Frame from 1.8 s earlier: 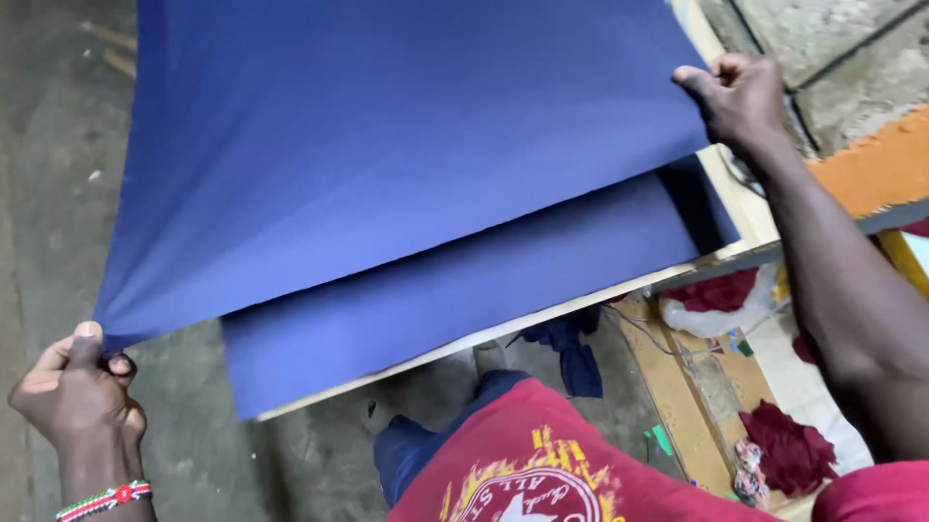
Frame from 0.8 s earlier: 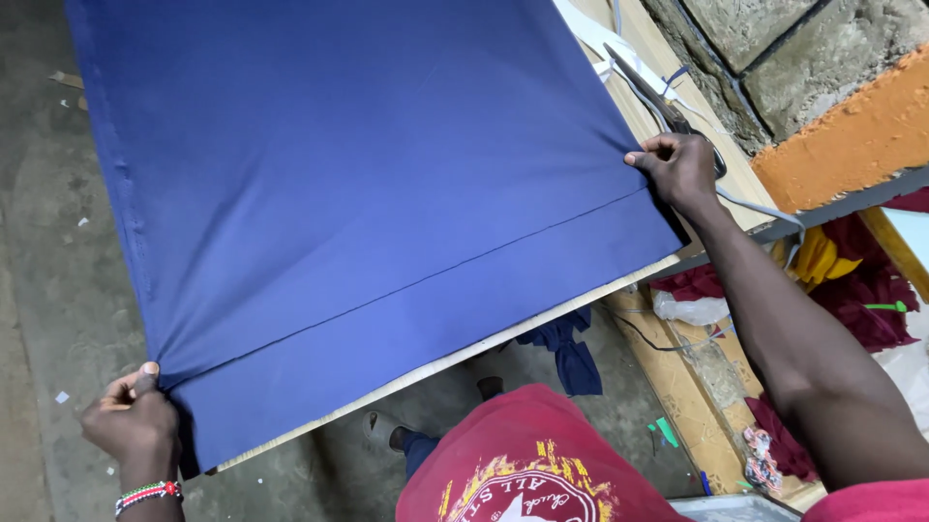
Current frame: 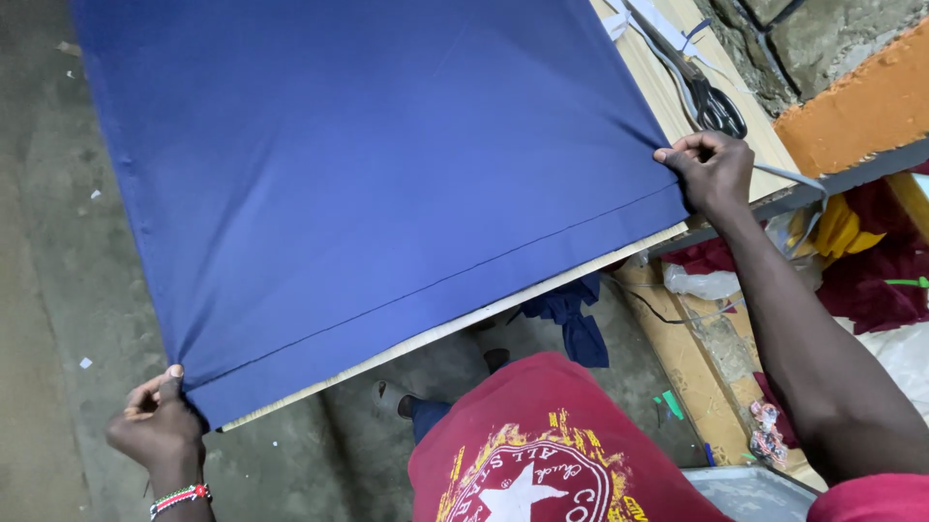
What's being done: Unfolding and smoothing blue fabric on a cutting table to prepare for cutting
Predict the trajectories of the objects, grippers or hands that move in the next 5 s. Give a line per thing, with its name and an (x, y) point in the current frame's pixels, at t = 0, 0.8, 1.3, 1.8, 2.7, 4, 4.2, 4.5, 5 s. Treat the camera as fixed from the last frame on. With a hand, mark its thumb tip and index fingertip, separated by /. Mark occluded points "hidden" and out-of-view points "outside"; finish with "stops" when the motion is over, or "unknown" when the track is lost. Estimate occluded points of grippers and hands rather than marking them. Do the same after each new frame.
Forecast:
blue fabric sheet: (370, 160) (415, 184) (429, 192) (417, 198) (409, 198) (406, 201) (407, 203) (424, 199) (429, 198)
left hand: (174, 368)/(174, 375) (180, 389)/(183, 397) (186, 399)/(193, 408) (186, 403)/(195, 409) (184, 410)/(194, 416) (185, 412)/(193, 421) (187, 412)/(194, 420) (192, 409)/(198, 422) (192, 415)/(170, 386)
right hand: (657, 150)/(671, 154) (669, 162)/(682, 165) (677, 163)/(688, 164) (679, 172)/(689, 171) (682, 178)/(695, 180) stops

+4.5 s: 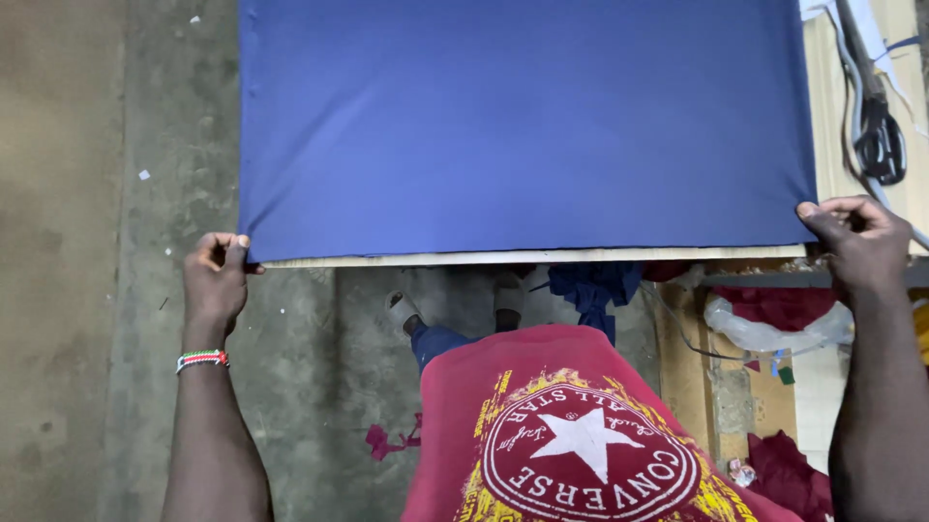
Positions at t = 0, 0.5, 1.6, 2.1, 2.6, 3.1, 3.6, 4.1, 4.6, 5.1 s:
blue fabric sheet: (525, 123) (532, 122) (519, 113) (513, 104) (515, 101) (513, 59) stops
left hand: (244, 235)/(245, 248) (244, 238)/(234, 204) (349, 153)/(284, 117) (364, 155)/(311, 90) (359, 158)/(331, 119) (355, 161)/(322, 125) (356, 152)/(319, 117) (267, 178)/(247, 153) (382, 103)/(355, 67) (394, 102)/(363, 65)
right hand: (803, 203)/(819, 206) (803, 205)/(821, 208) (799, 212)/(815, 214) (798, 227)/(811, 227) (799, 234)/(810, 229) (698, 191)/(714, 184) (372, 205)/(361, 144) (379, 201)/(364, 140) (376, 206)/(374, 148) (558, 158)/(570, 103)

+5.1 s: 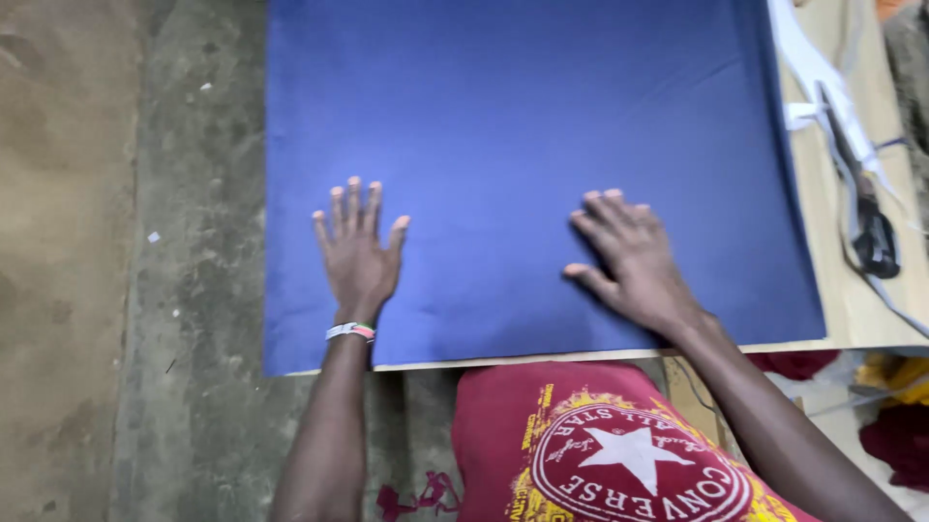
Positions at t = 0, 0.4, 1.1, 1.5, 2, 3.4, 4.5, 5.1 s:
blue fabric sheet: (530, 174) (530, 174) (530, 174) (511, 98) (511, 92) (487, 101) (505, 154) (505, 154)
left hand: (407, 219)/(377, 186) (405, 225)/(379, 187) (790, 134)/(761, 136) (814, 126)/(756, 126) (784, 131)/(770, 149) (804, 121)/(775, 145) (693, 182)/(707, 176) (395, 269)/(362, 230)
right hand: (566, 273)/(574, 220) (744, 270)/(790, 223) (743, 268)/(795, 224) (746, 265)/(793, 221) (789, 164)/(798, 149) (789, 154)/(790, 151) (714, 226)/(733, 183) (679, 257)/(695, 205)

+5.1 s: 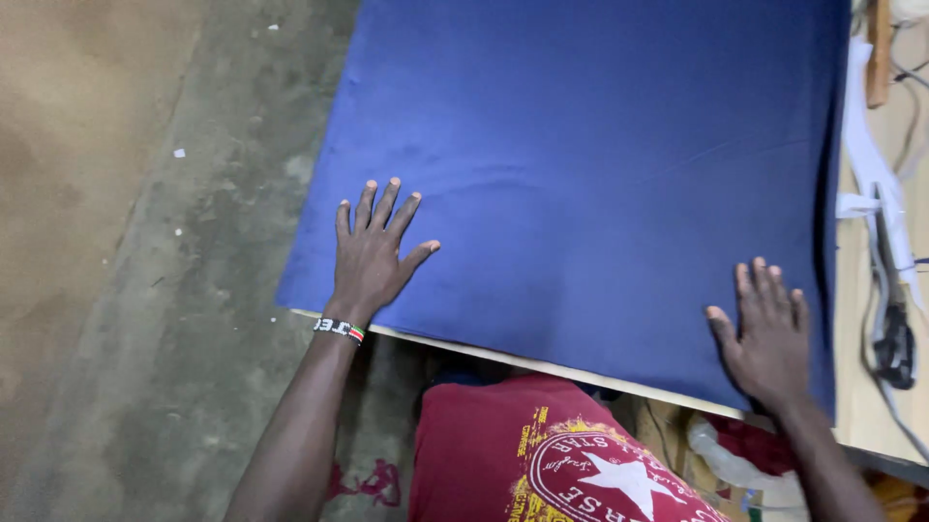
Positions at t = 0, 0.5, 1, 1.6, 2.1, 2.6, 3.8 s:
blue fabric sheet: hidden hidden hidden (28, 34) outside (107, 185) (77, 83)
left hand: (436, 243)/(415, 197) (294, 248)/(297, 232) (292, 272)/(291, 245) (81, 251)/(92, 237) (32, 259)/(39, 242) (25, 248)/(42, 241) (101, 166)/(109, 165)
right hand: (713, 313)/(742, 268) (618, 251)/(625, 235) (241, 229)/(254, 189) (144, 187)/(181, 169) (13, 55)/(59, 67) (113, 206)/(133, 205) (85, 247)/(85, 227)

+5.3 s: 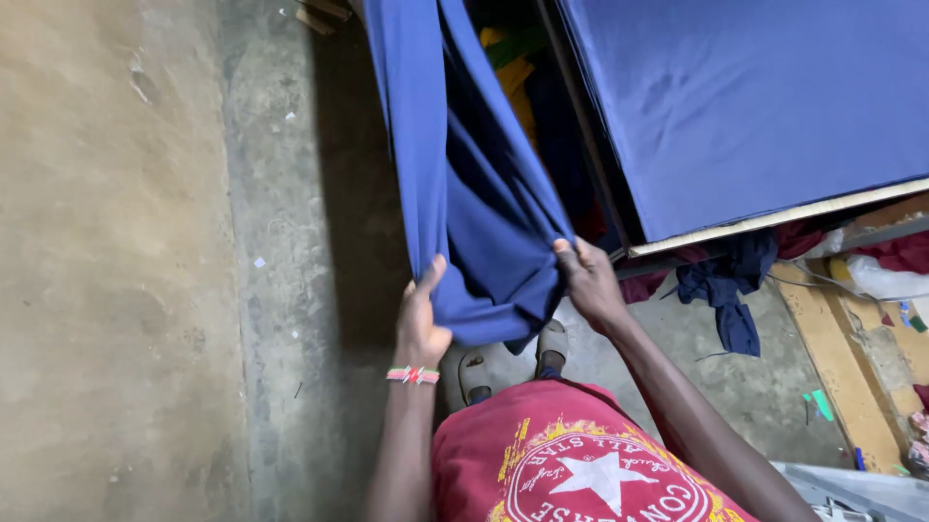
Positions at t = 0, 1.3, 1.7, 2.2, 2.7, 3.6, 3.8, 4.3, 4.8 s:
blue fabric sheet: (464, 188) (467, 165) (472, 181) (440, 171) (445, 213) (426, 206) (429, 202) (430, 186) (425, 174)
left hand: (440, 254)/(442, 261) (488, 250)/(476, 258) (495, 280)/(481, 287) (465, 275)/(465, 301) (472, 293)/(466, 314) (452, 294)/(454, 313) (464, 294)/(464, 313) (471, 294)/(473, 301) (465, 287)/(471, 290)
right hand: (556, 239)/(551, 260) (564, 309)/(557, 312) (587, 289)/(589, 315) (502, 295)/(506, 304) (485, 313)/(486, 306) (479, 305)/(483, 294) (473, 312)/(481, 307) (476, 308)/(484, 305) (472, 304)/(477, 300)

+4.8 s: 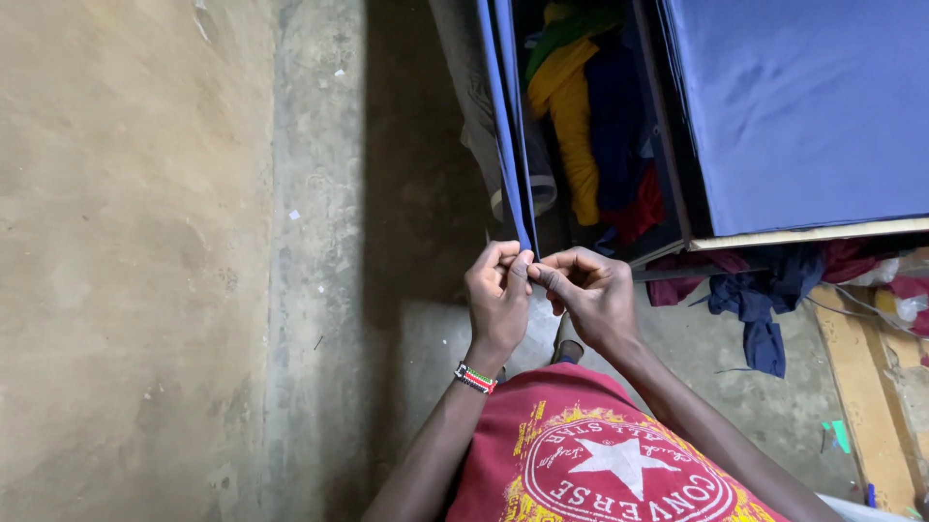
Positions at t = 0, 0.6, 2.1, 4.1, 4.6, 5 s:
blue fabric sheet: (505, 130) (507, 120) (499, 95) (338, 135) (378, 101) (474, 93)
left hand: (526, 252)/(531, 256) (525, 241)/(531, 254) (528, 227)/(515, 242) unknown
right hand: (533, 270)/(538, 266) (536, 260)/(537, 250) (523, 212)/(525, 218) (451, 220)/(437, 229) (520, 202)/(512, 211) (732, 139)/(736, 171)

